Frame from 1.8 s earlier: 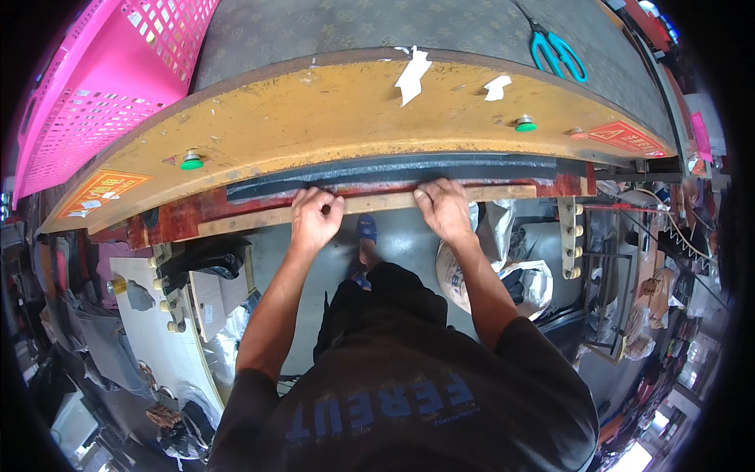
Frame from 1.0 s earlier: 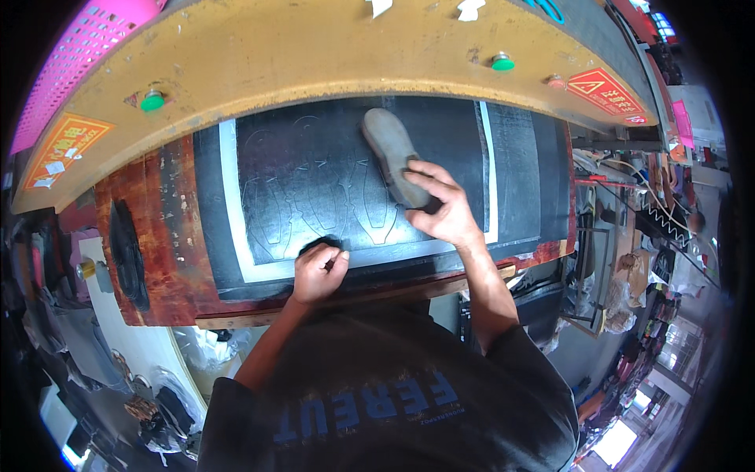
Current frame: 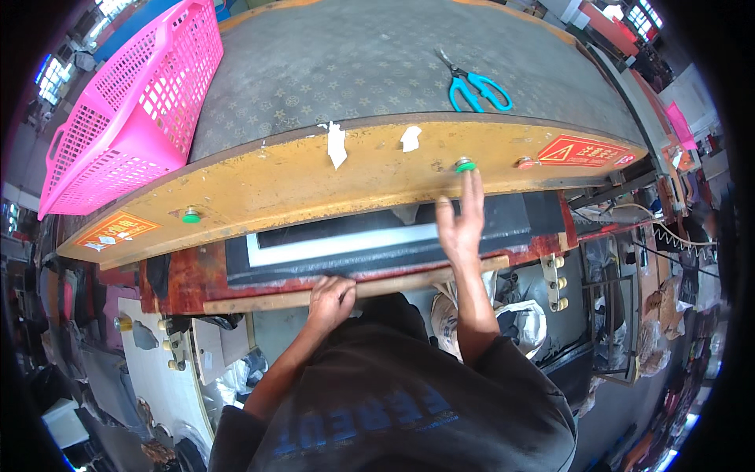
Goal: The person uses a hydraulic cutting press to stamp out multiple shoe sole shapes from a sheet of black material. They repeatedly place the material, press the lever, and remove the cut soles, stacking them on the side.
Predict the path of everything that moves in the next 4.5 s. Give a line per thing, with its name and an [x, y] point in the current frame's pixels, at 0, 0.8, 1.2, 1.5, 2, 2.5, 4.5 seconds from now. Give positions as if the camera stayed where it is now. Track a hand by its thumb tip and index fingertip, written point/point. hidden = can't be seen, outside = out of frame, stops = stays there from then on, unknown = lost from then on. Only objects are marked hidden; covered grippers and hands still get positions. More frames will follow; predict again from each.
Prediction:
red wooden sliding press table: [360, 242] [358, 246] [368, 259] [369, 279] [363, 282] [358, 245] [353, 260]
sole-shaped cutting die: [406, 214] [406, 222] [406, 226] [415, 250] [452, 256] [448, 215] [524, 300]
black material sheet: [354, 224] [354, 224] [354, 224] [354, 224] [354, 224] [354, 224] [375, 283]
left hand: [354, 288]/[354, 284] [351, 263]/[347, 264] [356, 294]/[351, 298] [363, 336]/[359, 340] [367, 347]/[365, 349] [355, 300]/[355, 297] [272, 327]/[275, 336]
right hand: [448, 203]/[474, 175] [407, 254]/[407, 250] [402, 257]/[420, 228] [416, 295]/[421, 264] [445, 296]/[449, 271] [456, 233]/[473, 215] [506, 323]/[520, 303]

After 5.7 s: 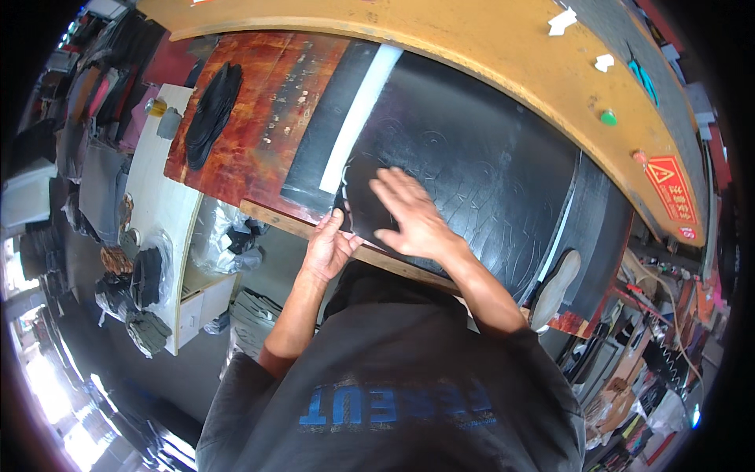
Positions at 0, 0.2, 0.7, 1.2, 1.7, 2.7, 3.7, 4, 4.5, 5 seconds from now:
black material sheet: [466, 171] [462, 164] [461, 167] [464, 161] [454, 160] [460, 143] [473, 144] [469, 142] [484, 139] [484, 139]
thin bunch of black cut soles: hidden hidden [513, 94] [455, 239] [496, 157] [513, 226] [530, 243] [530, 242] [615, 212] [616, 194]
left hand: [337, 211]/[349, 205] [334, 209]/[348, 205] [337, 216]/[348, 209] [378, 224]/[395, 221] [404, 235]/[409, 227] [456, 259]/[455, 249] [493, 283]/[498, 276] [493, 282]/[502, 279] [495, 291]/[485, 286] [507, 213]/[513, 150]
right hand: [392, 231]/[384, 186] [373, 219]/[352, 184] [528, 110]/[513, 88] [413, 229]/[402, 200] [489, 206]/[481, 179] [503, 264]/[495, 237] [517, 296]/[514, 267] [519, 292]/[517, 264] [646, 220]/[641, 219] [657, 209]/[652, 191]

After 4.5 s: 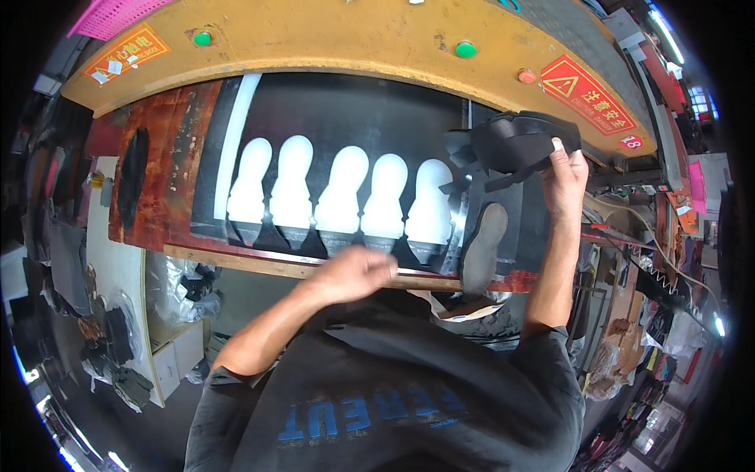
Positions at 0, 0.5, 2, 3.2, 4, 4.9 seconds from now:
thin bunch of black cut soles: [513, 142] [486, 115] [413, 227] [432, 259] [120, 216] [137, 167]
left hand: [394, 268]/[388, 267] [362, 183]/[348, 121] [415, 206]/[411, 221] [438, 219]/[434, 248] [90, 210]/[108, 211] [149, 171]/[139, 161]
right hand: [554, 135]/[550, 137] [544, 108]/[533, 93] [452, 235]/[425, 219] [473, 380]/[467, 365] [439, 320]/[436, 325] [325, 324]/[328, 326]

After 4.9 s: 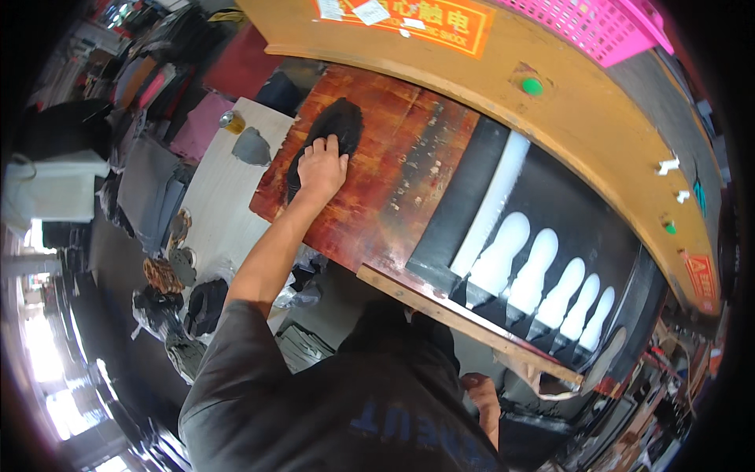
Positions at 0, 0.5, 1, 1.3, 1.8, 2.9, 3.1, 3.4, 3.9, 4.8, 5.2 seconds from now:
thick stack of black cut soles: [327, 147] [322, 154] [343, 182] [346, 186] [356, 207] [348, 195] [349, 196] [361, 196] [351, 216] [302, 193] [242, 257]
left hand: [343, 157]/[332, 138] [318, 182]/[298, 189] [336, 216]/[313, 203] [333, 216]/[310, 200] [345, 237]/[326, 205] [339, 220]/[329, 198] [337, 221]/[328, 198] [346, 211]/[331, 177] [346, 232]/[330, 197] [343, 196]/[339, 181] [252, 240]/[267, 214]
right hand: [464, 377]/[464, 379] [348, 121]/[350, 102] [376, 161]/[376, 148] [347, 162]/[344, 135] [406, 212]/[377, 175] [394, 207]/[376, 162] [393, 203]/[380, 157] [396, 195]/[388, 155] [399, 223]/[379, 189] [316, 185]/[322, 159] [211, 223]/[207, 205]

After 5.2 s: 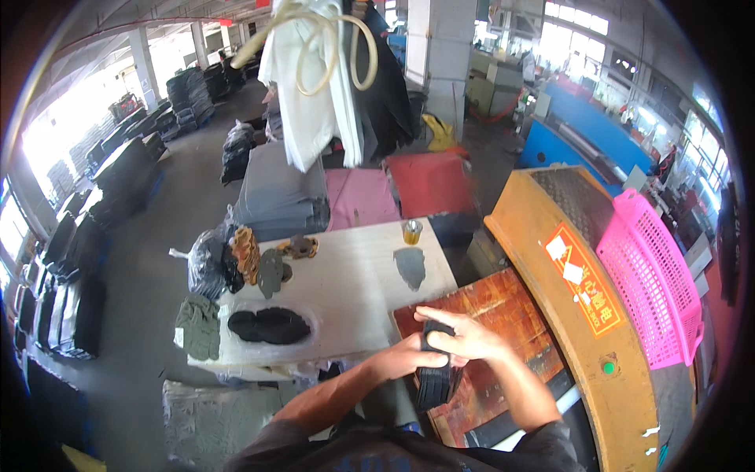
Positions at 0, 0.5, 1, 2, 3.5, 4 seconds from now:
thick stack of black cut soles: [435, 363] [360, 332] [365, 339] [380, 435] [339, 415] [309, 419]
orange air blow gun: hidden hidden [443, 360] outside outside outside
left hand: [444, 357]/[458, 348] [367, 344]/[382, 330] [380, 349]/[387, 343] [380, 407]/[401, 401] [316, 377]/[343, 378] [268, 386]/[283, 424]
right hand: [435, 324]/[428, 305] [355, 4]/outside [423, 379]/[435, 371] outside outside outside

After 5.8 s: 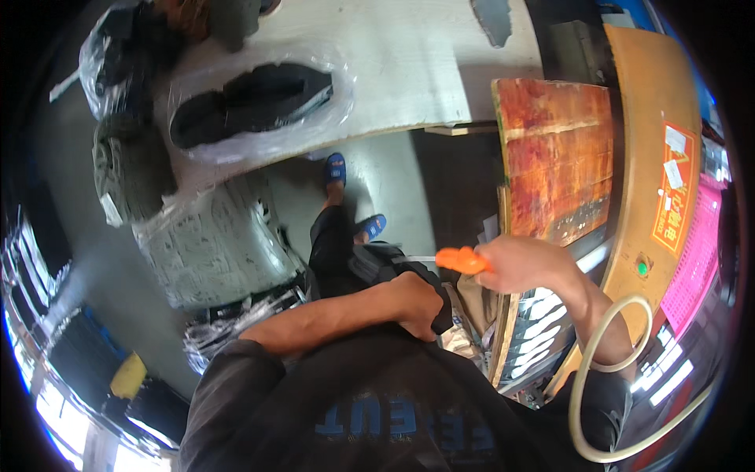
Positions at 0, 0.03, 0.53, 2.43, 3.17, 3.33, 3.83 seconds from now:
thick stack of black cut soles: [401, 277] [401, 274] [455, 267] [394, 206] [480, 54] [508, 55] [333, 126]
orange air blow gun: [462, 260] [464, 261] [530, 206] hidden hidden hidden hidden
left hand: [430, 338]/[413, 317] [430, 337]/[413, 316] [465, 309]/[443, 281] [454, 256]/[427, 155] [450, 263]/[438, 215] [333, 100]/[371, 93] [237, 146]/[283, 129]
right hand: [487, 277]/[494, 270] [489, 275]/[496, 269] [539, 247]/[543, 226] unknown

